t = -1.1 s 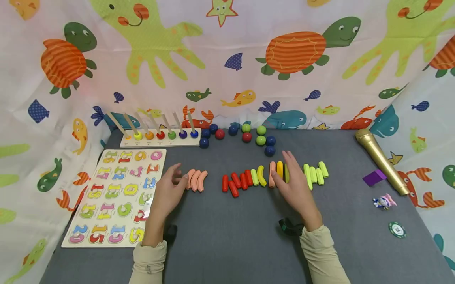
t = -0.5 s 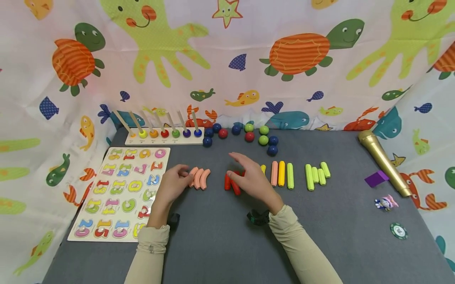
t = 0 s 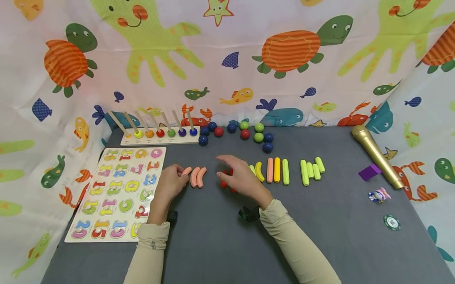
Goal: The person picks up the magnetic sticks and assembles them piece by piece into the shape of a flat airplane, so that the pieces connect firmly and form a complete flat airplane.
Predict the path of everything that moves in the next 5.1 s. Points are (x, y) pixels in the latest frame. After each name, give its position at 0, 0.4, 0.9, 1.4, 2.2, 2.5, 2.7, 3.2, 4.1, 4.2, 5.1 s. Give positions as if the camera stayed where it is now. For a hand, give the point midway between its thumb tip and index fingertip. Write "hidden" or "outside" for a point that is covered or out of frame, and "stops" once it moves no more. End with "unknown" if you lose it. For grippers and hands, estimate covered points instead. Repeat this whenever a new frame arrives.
curved pink magnetic stick: (186, 173) (181, 174) (180, 172) (181, 175) (181, 179) (183, 180) (187, 182) (189, 192) hidden hidden (180, 203)
curved pink magnetic stick: (193, 177) (193, 177) (193, 177) (193, 177) (193, 177) (193, 177) (193, 177) (193, 177) (197, 171) (202, 167) (215, 155)
curved pink magnetic stick: (200, 177) (200, 177) (200, 177) (200, 177) (201, 182) (203, 174) (201, 171) (196, 176) (183, 186) (183, 186) (183, 178)
left hand: (187, 174) (184, 171) (183, 170) (184, 173) (184, 176) (186, 178) (190, 180) (195, 182) (179, 192) (181, 190) (185, 181)
right hand: (219, 165) (237, 161) (256, 167) (217, 175) (203, 179) (206, 174) (207, 172) (202, 176) (204, 167) (209, 164) (222, 179)

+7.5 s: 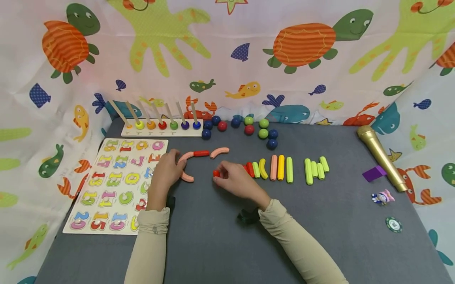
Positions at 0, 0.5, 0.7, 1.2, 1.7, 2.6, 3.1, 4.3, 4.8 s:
curved pink magnetic stick: (220, 151) (220, 151) (220, 151) (220, 151) (220, 151) (220, 151) (220, 151) (220, 149) (229, 144)
short red magnetic stick: (218, 174) (202, 179) (201, 178) (200, 178) (200, 182) (201, 177) (199, 179) (199, 183) (199, 184)
left hand: (186, 157) (192, 178) stops
right hand: (217, 177) (206, 179) (204, 178) (203, 178) (199, 182) (203, 179) (200, 180) (225, 150) (232, 140)

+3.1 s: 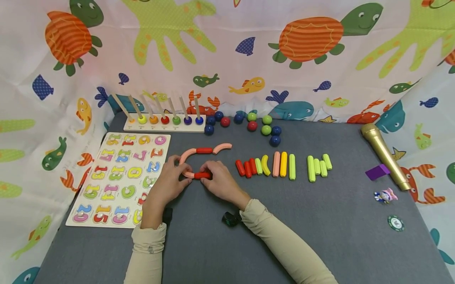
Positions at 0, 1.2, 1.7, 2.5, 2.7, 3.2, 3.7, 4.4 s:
curved pink magnetic stick: (222, 147) (223, 146) (232, 140) hidden hidden hidden (234, 140) (234, 140)
red magnetic ball: (225, 121) (225, 121) (225, 121) (218, 133) (217, 142) (216, 150) stops
left hand: (194, 176) (195, 177) (195, 177) (202, 153) (205, 154) (204, 152) (203, 152) (206, 179)
right hand: (203, 176) (227, 146) (235, 137) (219, 134) (218, 142) (217, 151) (242, 127) (256, 132)

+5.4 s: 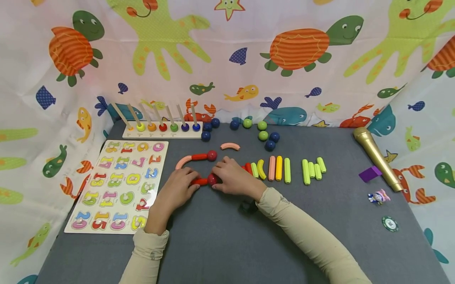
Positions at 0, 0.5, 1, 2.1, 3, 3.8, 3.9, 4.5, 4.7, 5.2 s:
short red magnetic stick: (236, 169) (235, 168) (234, 168) (213, 147) stops
short red magnetic stick: hidden hidden hidden hidden (246, 172) (216, 199) stops
left hand: (203, 182) (202, 185) (207, 164) (209, 159) (206, 163) (208, 184) (207, 184) (208, 169) (209, 157) (213, 152)
right hand: (214, 180) (228, 168) (234, 171) (215, 142) (243, 170) (218, 198) (215, 199) (223, 173) (223, 156) (213, 137)

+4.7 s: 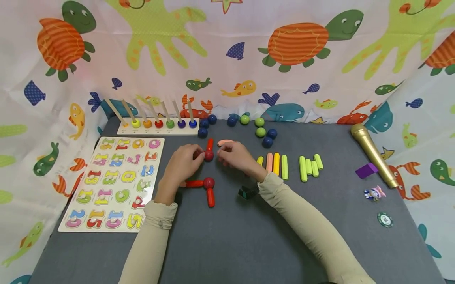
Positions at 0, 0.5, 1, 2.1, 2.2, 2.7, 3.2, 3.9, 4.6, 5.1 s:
curved pink magnetic stick: (225, 141) hidden hidden hidden hidden (223, 143) (224, 130) (221, 133) (226, 134) (225, 131)
dark blue magnetic ball: (203, 133) (204, 134) (210, 133) stops
dark blue magnetic ball: (231, 121) (231, 121) (231, 121) (231, 121) (231, 121) (231, 121) hidden hidden (233, 125) (236, 133)
left hand: (206, 154) (210, 149) (210, 149) (211, 145) (211, 145) (210, 145) (210, 146) (210, 147) (224, 134) (224, 132)
right hand: (220, 154) (210, 134) (212, 134) (215, 135) (215, 136) (221, 139) (225, 133) (225, 130) (233, 126) (236, 134)

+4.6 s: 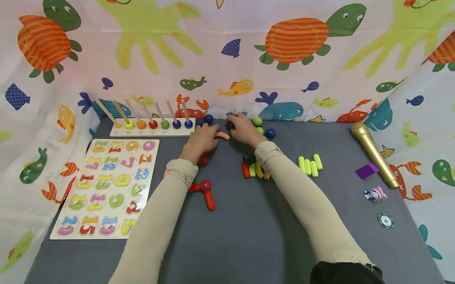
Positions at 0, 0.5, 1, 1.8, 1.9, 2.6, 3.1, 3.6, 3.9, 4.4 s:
dark blue magnetic ball: (230, 125) (233, 134) stops
long straight pink magnetic stick: (267, 174) (267, 174) (267, 174) (268, 168) (267, 167) (237, 150) (233, 149) stops
left hand: (220, 135) (221, 132) (220, 132) (220, 132) (220, 132) (219, 132) (217, 132) (208, 148) (205, 155) (207, 151)
right hand: (230, 126) (233, 134) (241, 134) (269, 159) (269, 160) (243, 143) (238, 140) (212, 125) (199, 124) (210, 120)

